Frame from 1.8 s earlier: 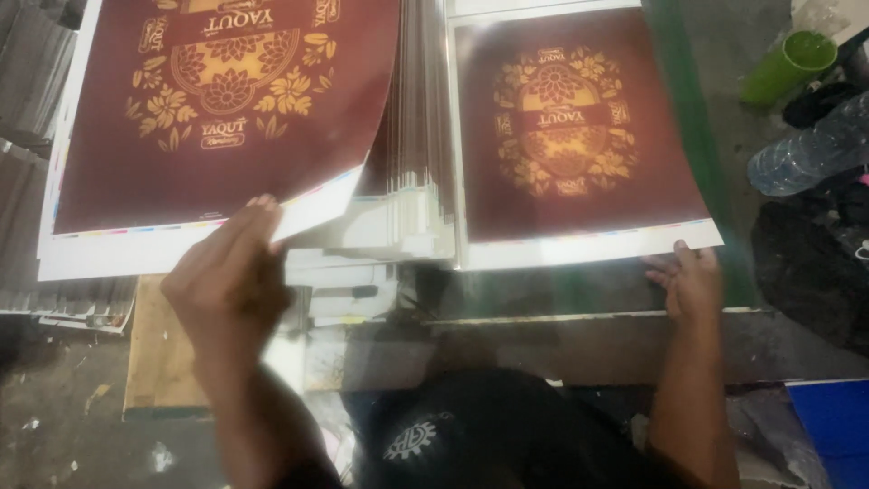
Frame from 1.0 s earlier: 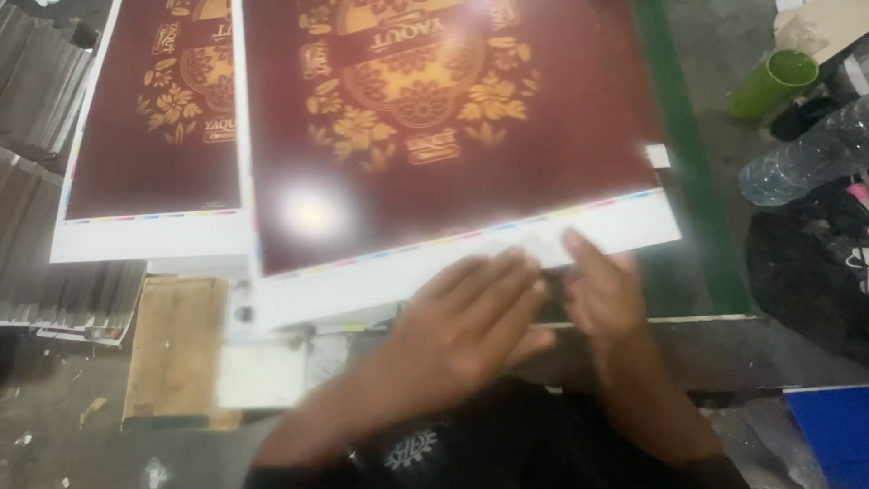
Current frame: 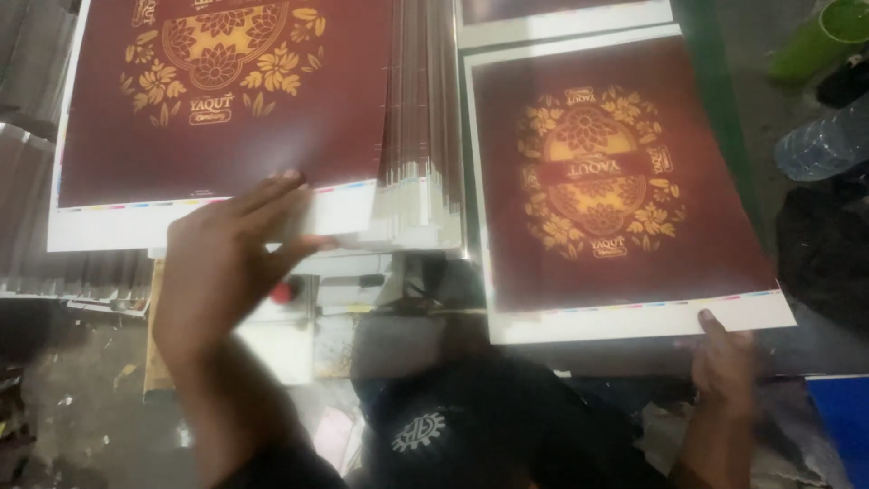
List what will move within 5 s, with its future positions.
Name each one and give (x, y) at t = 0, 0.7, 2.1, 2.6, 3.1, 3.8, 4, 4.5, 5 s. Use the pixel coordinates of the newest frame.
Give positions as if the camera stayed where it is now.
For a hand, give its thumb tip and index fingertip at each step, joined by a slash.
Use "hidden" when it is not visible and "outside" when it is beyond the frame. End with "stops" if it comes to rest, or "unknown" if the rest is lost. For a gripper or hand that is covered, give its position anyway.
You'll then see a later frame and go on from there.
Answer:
maroon and gold printed sheet: (597, 174) (590, 98) (590, 98) hidden hidden hidden hidden hidden hidden
maroon and gold printed sheet: (224, 61) (215, 52) (598, 177) (585, 152) (576, 91) (576, 91) (576, 91) (576, 91) hidden
maroon and gold printed sheet: hidden hidden (229, 69) (239, 66) (154, 66) (423, 85) (498, 106) (601, 173) (584, 146)
maroon and gold printed sheet: hidden hidden hidden hidden (294, 68) (294, 68) (294, 68) (229, 71) (247, 84)
left hand: (326, 241)/(308, 198) (274, 213)/(271, 207) (328, 234)/(303, 196) (342, 244)/(326, 228) (172, 208)/(190, 218) (487, 362)/(473, 297) (367, 304)/(334, 251) (275, 218)/(279, 197) (342, 262)/(334, 235)
right hand: (703, 311)/(709, 296) (657, 259)/(666, 245) (728, 320)/(730, 308) (704, 281)/(716, 264) (676, 255)/(691, 240) (624, 229)/(602, 229) (680, 254)/(679, 232) (724, 339)/(726, 321) (698, 279)/(706, 260)

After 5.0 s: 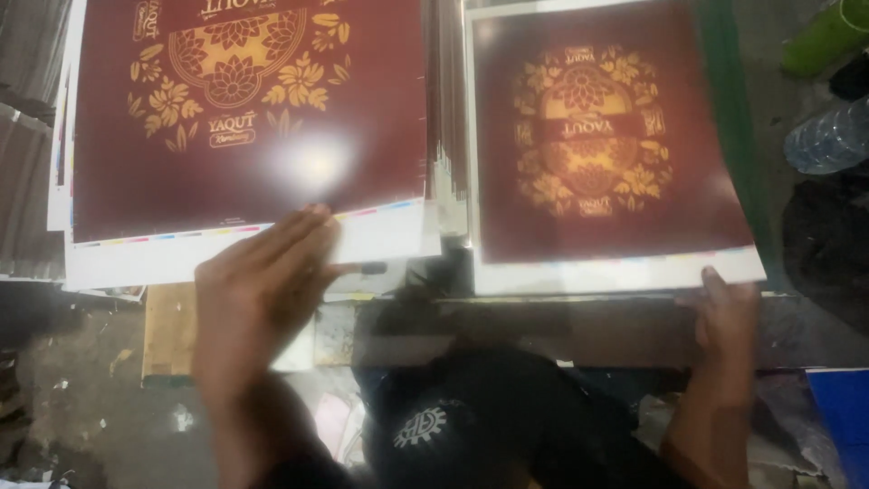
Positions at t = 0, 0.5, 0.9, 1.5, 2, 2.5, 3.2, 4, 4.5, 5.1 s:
maroon and gold printed sheet: (592, 136) (571, 87) (571, 87) hidden hidden hidden hidden hidden hidden hidden
maroon and gold printed sheet: (242, 75) (174, 84) (393, 78) (589, 103) (602, 160) (588, 104) (681, 52) (681, 52) hidden hidden
maroon and gold printed sheet: hidden (327, 92) (327, 92) (243, 83) (232, 71) (230, 67) (445, 67) (622, 165) (601, 152) (590, 86)
maroon and gold printed sheet: hidden hidden hidden hidden hidden hidden (153, 77) (227, 60) (254, 82) (249, 72)
left hand: (343, 257)/(335, 230) (231, 257)/(233, 235) (518, 296)/(525, 249) (348, 287)/(318, 229) (257, 213)/(287, 195) (274, 207)/(291, 191) (541, 318)/(530, 261) (342, 240)/(310, 184) (351, 234)/(342, 225) (363, 248)/(345, 229)
right hand: (706, 269)/(715, 250) (667, 246)/(690, 230) (564, 265)/(555, 230) (715, 281)/(716, 269) (723, 303)/(724, 290) (705, 235)/(707, 224) (602, 238)/(588, 212) (745, 319)/(754, 295) (702, 291)/(707, 273) (664, 255)/(673, 235)

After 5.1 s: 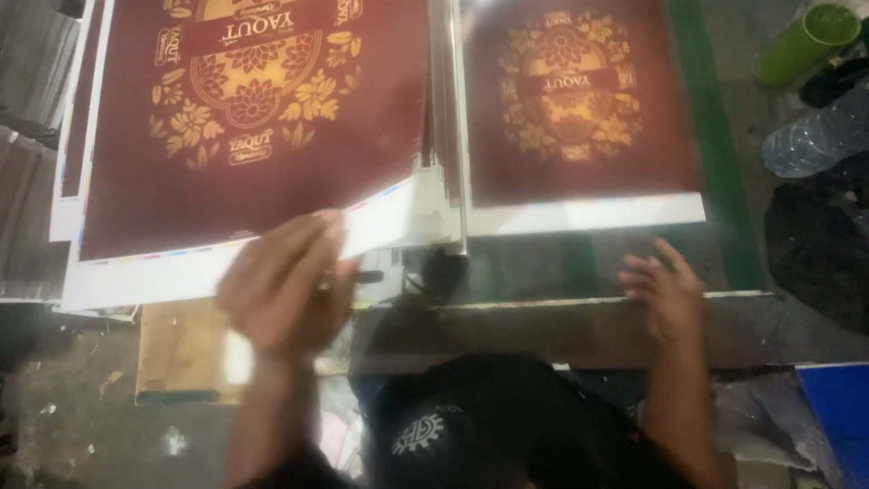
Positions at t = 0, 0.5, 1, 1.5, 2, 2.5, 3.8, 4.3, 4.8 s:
maroon and gold printed sheet: (258, 75) (384, 60) (555, 120) (595, 174) (576, 140) (579, 84) (579, 84) hidden hidden
maroon and gold printed sheet: hidden (228, 43) (228, 43) (228, 43) (243, 62) (259, 55) (597, 179) (577, 134) (580, 80)
maroon and gold printed sheet: hidden hidden hidden hidden hidden hidden (234, 64) (232, 46) (217, 48)
left hand: (361, 245)/(344, 226) (538, 328)/(527, 284) (354, 247)/(313, 195) (293, 187)/(302, 186) (331, 241)/(313, 181) (349, 207)/(332, 184) (309, 235)/(296, 193) (253, 157)/(240, 165) (272, 159)/(270, 169)
right hand: (652, 261)/(659, 243) (581, 248)/(561, 237) (682, 295)/(692, 270) (719, 322)/(721, 311) (690, 257)/(690, 249) (637, 257)/(640, 236) (719, 322)/(726, 304) (683, 257)/(681, 252) (642, 252)/(642, 234)

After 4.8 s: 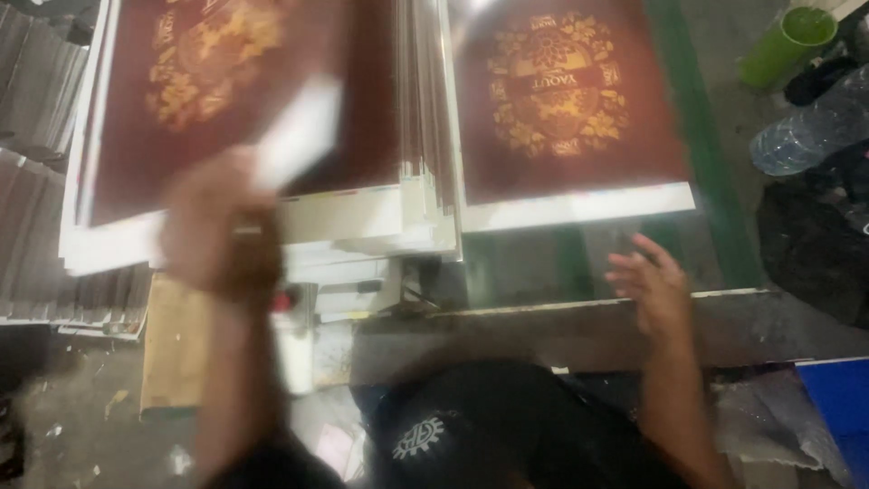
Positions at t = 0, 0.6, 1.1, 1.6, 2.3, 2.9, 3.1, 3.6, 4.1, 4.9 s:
maroon and gold printed sheet: (210, 68) (444, 80) (579, 154) (561, 163) (541, 99) (541, 99) (541, 99) (541, 99) hidden hidden
maroon and gold printed sheet: hidden (189, 90) (236, 88) (238, 89) (224, 87) (432, 80) (511, 98) (590, 179) (567, 156) (606, 69)
maroon and gold printed sheet: hidden hidden hidden hidden hidden (180, 103) (180, 103) (248, 85) (252, 89) (381, 90)
left hand: (261, 174)/(261, 183) (523, 349)/(516, 285) (340, 253)/(314, 213) (297, 210)/(298, 217) (286, 197)/(299, 178) (511, 359)/(507, 298) (405, 292)/(381, 235) (312, 229)/(298, 199) (306, 203)/(307, 203) (517, 266)/(516, 228)
right hand: (637, 256)/(636, 238) (617, 247)/(601, 246) (713, 313)/(711, 302) (684, 308)/(688, 293) (645, 251)/(648, 234) (616, 241)/(611, 217) (665, 266)/(666, 240) (724, 331)/(729, 315) (678, 287)/(685, 270) (566, 267)/(553, 239)

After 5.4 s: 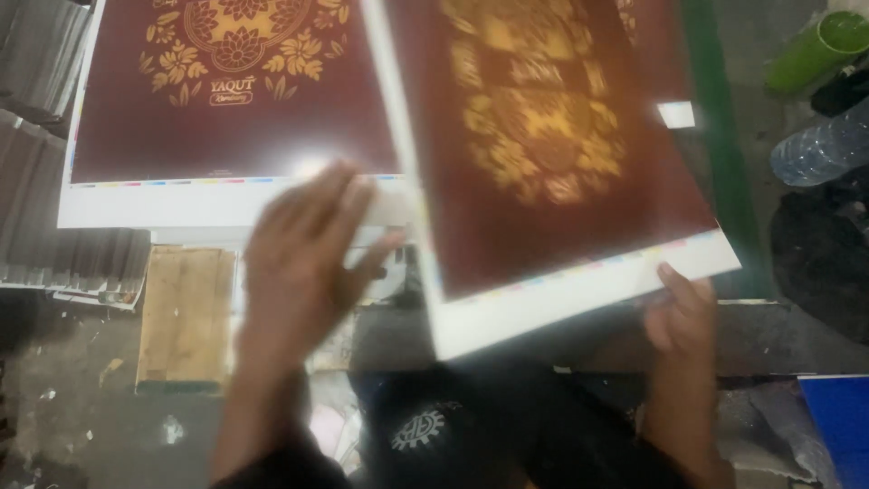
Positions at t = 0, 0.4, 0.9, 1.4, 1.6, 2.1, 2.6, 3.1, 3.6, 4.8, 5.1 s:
maroon and gold printed sheet: (536, 98) (615, 165) (597, 163) (583, 98) (583, 98) (583, 98) hidden hidden hidden hidden hidden
maroon and gold printed sheet: (234, 61) (249, 59) (264, 59) (255, 59) (246, 47) (389, 53) (543, 88) (619, 158) (589, 125) (668, 37) (668, 37)
maroon and gold printed sheet: hidden hidden hidden hidden hidden (154, 76) (154, 76) (284, 57) (283, 51) (544, 73) (601, 106)
left hand: (410, 247)/(377, 188) (345, 232)/(323, 169) (336, 194)/(329, 189) (358, 239)/(346, 213) (262, 166)/(268, 167) (534, 262)/(514, 228) (413, 289)/(391, 220) (312, 196)/(313, 180) (315, 190)/(316, 169) (449, 276)/(428, 227) (377, 222)/(325, 143)
right hand: (664, 266)/(659, 257) (722, 325)/(732, 302) (693, 314)/(701, 294) (679, 257)/(677, 252) (671, 267)/(673, 251) (573, 267)/(557, 247) (699, 262)/(692, 249) (747, 331)/(745, 315) (696, 252)/(699, 239) (666, 251)/(664, 247) (700, 299)/(700, 288)

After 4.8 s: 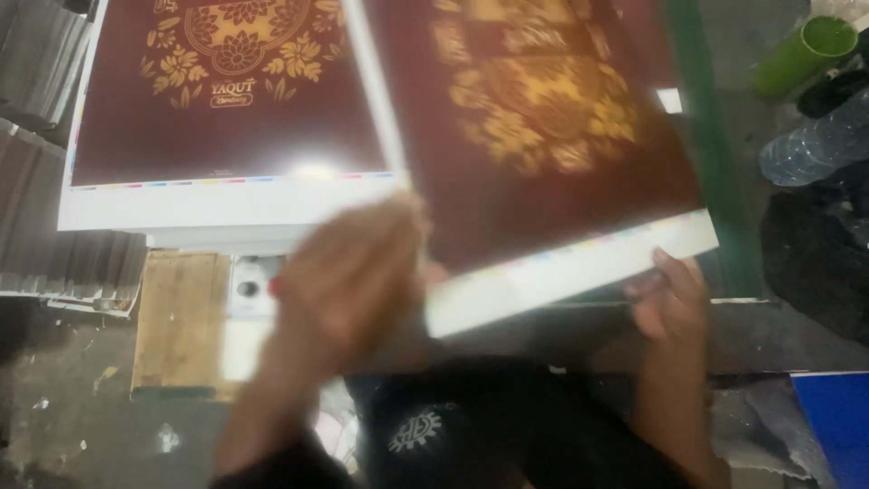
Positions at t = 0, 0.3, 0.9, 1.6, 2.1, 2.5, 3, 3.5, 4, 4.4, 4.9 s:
maroon and gold printed sheet: (536, 82) (590, 113) (580, 177) outside stops
maroon and gold printed sheet: (231, 61) (231, 61) (241, 71) (231, 61) (351, 89) (742, 125) (608, 112) (599, 147) (592, 155) (588, 155) (596, 155)
left hand: (446, 280)/(426, 231) (373, 229)/(320, 151) (358, 214)/(340, 180) (333, 188)/(324, 176) (511, 283)/(512, 252) (288, 131)/(291, 120) (240, 287)/(244, 280) (240, 304)/(227, 302) (244, 295)/(246, 293) (239, 291)/(245, 289) (241, 287)/(245, 287)
right hand: (654, 253)/(652, 250) (687, 300)/(687, 289) (687, 325)/(690, 314) (652, 215)/(647, 212) (582, 246)/(566, 199) (709, 332)/(719, 292) (722, 281)/(719, 261) (724, 303)/(718, 278) (723, 299)/(729, 275) stops

